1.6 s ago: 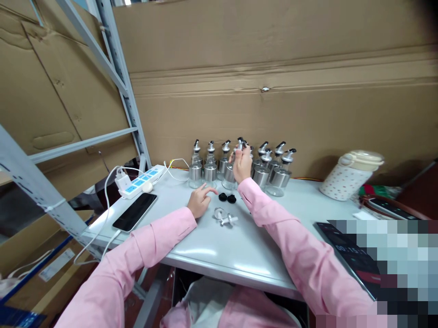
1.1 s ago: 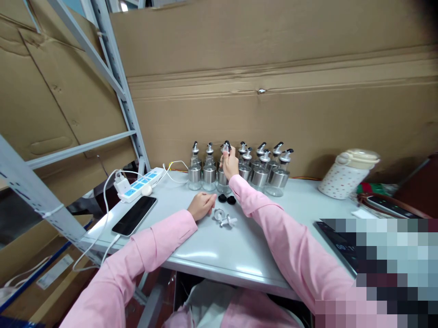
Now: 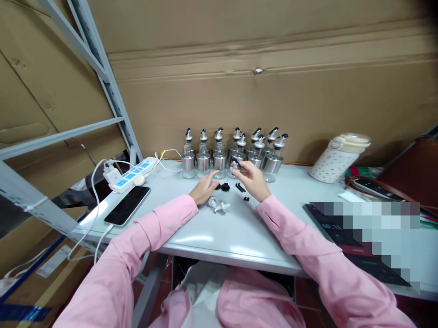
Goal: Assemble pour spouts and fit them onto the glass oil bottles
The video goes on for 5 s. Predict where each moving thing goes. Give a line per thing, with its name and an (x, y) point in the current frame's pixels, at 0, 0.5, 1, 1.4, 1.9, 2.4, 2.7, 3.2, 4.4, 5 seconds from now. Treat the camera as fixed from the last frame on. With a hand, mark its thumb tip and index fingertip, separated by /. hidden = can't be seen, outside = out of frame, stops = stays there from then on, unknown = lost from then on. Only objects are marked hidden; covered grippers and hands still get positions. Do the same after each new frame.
silver pour spout: (235, 166) (221, 185) (225, 189) (228, 191) (228, 191) (224, 197) (227, 205) (219, 199) stops
black spout lever: (237, 162) (224, 178) (229, 181) (230, 184) (232, 183) (226, 189) (237, 186) (249, 186) (249, 184) (243, 187)
left hand: (218, 180)/(219, 172) (219, 189)/(221, 183) (231, 197)/(226, 190) (231, 201)/(230, 193) (232, 200)/(229, 193) (237, 205)/(221, 205) (239, 215)/(225, 206) (227, 207)/(212, 203) (228, 210)/(216, 205) (228, 210)/(216, 205)
right hand: (232, 170)/(232, 167) (220, 186)/(225, 185) (225, 186)/(223, 180) (229, 188)/(231, 186) (228, 189)/(229, 183) (220, 198)/(227, 189) (243, 179)/(235, 189) (247, 179)/(249, 187) (251, 187)/(252, 188) (249, 185)/(242, 188)

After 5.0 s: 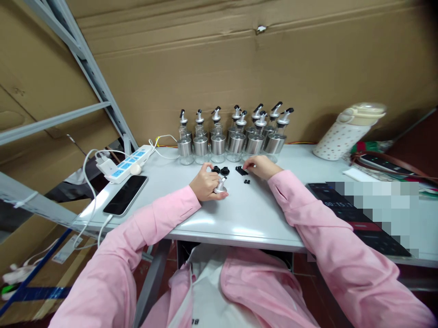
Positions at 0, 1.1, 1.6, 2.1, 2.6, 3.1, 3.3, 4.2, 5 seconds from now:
small black spout cap: hidden (225, 176) (223, 173) (225, 173) (225, 170) (240, 155) (249, 147) (246, 179) (244, 182)
left hand: (228, 194)/(215, 190) (225, 193)/(217, 190) (231, 192)/(216, 188) (231, 194)/(218, 188) (228, 187)/(219, 184) (227, 184)/(221, 184) (222, 184)/(219, 183) (230, 194)/(225, 190) (230, 196)/(225, 191)
right hand: (249, 167)/(243, 171) (227, 169)/(227, 171) (221, 173)/(227, 178) (222, 171)/(236, 179) (223, 166)/(230, 178) (226, 162)/(232, 174) (247, 146)/(249, 148) (252, 180)/(246, 180) (252, 186)/(242, 183)

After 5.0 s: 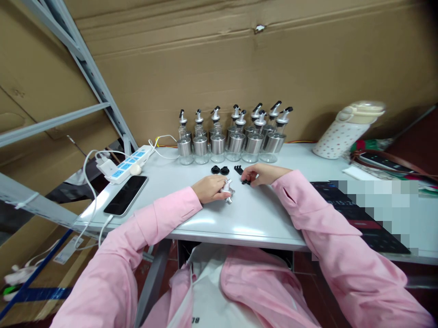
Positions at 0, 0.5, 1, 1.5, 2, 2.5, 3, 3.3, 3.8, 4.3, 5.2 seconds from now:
right hand: (252, 186)/(242, 182) (247, 186)/(239, 182) (246, 187)/(244, 186) (242, 183)/(243, 183) (243, 185)/(244, 184) (242, 179)/(254, 177) (241, 182)/(254, 178) (242, 182)/(254, 177) stops

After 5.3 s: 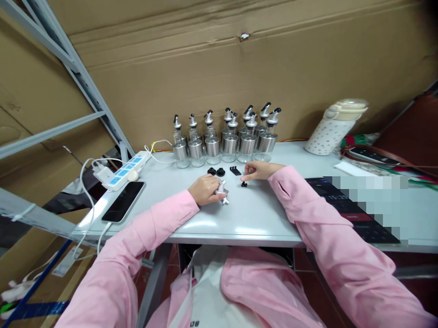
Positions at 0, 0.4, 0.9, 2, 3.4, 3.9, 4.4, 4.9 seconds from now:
silver pour spout: (222, 187) (220, 182) (220, 180) (223, 173) (215, 166) (218, 163) (219, 165) (220, 169)
black rubber spout stopper: hidden hidden hidden (230, 172) (223, 164) (227, 162) (228, 165) (229, 169)
left hand: (224, 197)/(219, 193) (220, 187)/(221, 183) (224, 187)/(222, 175) (221, 180)/(213, 178) (211, 159)/(205, 178) (225, 183)/(222, 182) (225, 196)/(225, 188) (215, 172)/(212, 170)
right hand: (240, 180)/(247, 175) (227, 175)/(228, 172) (225, 181)/(225, 182) (223, 165)/(231, 177) (223, 167)/(220, 165) (225, 166)/(225, 164) (227, 169)/(229, 168) (227, 170)/(232, 176)

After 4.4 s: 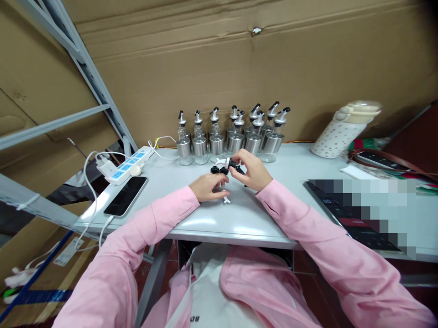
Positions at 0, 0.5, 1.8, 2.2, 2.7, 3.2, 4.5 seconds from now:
silver pour spout: (224, 163) (224, 167) (214, 163) (213, 163) (216, 159) (212, 157) (206, 156)
black rubber spout stopper: (233, 164) (233, 167) (222, 161) (220, 161) (223, 156) (218, 153) (222, 158)
left hand: (229, 195)/(228, 186) (219, 170)/(216, 168) (210, 157)/(207, 170) (212, 155)/(204, 168) (213, 161)/(213, 170) (210, 162)/(209, 162) (211, 168)/(209, 162)
right hand: (231, 168)/(233, 167) (231, 168)/(237, 175) (225, 165)/(218, 159) (226, 165)/(217, 160) (230, 158)/(221, 156) (221, 152)/(218, 152) (226, 158)/(217, 158)

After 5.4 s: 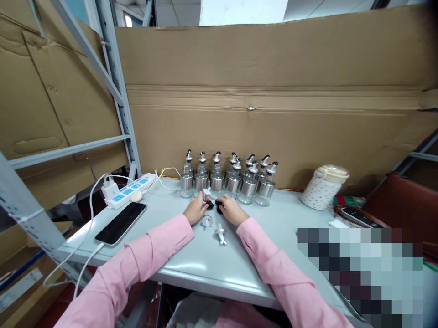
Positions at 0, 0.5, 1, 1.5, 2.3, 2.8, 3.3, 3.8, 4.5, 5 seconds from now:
silver pour spout: (207, 193) (208, 194) (208, 194) (212, 209) hidden hidden hidden hidden hidden hidden
glass oil bottle with steel sleeve and spout: (233, 183) (233, 183) (233, 183) (233, 183) (233, 183) (233, 183) (232, 184) (232, 196) (231, 223) (229, 225)
left hand: (207, 205)/(209, 200) (208, 207)/(210, 199) (208, 206)/(210, 199) (212, 205)/(211, 211) (228, 248)/(228, 232) (227, 239)/(224, 236) (225, 233)/(224, 234) (215, 211)/(221, 207) (233, 243)/(225, 229) (232, 249)/(226, 228)
right hand: (221, 206)/(214, 203) (218, 209)/(213, 202) (219, 208)/(213, 205) (223, 194)/(221, 195) (226, 194)/(224, 195) (234, 180)/(237, 173) (232, 167)/(237, 164) unknown

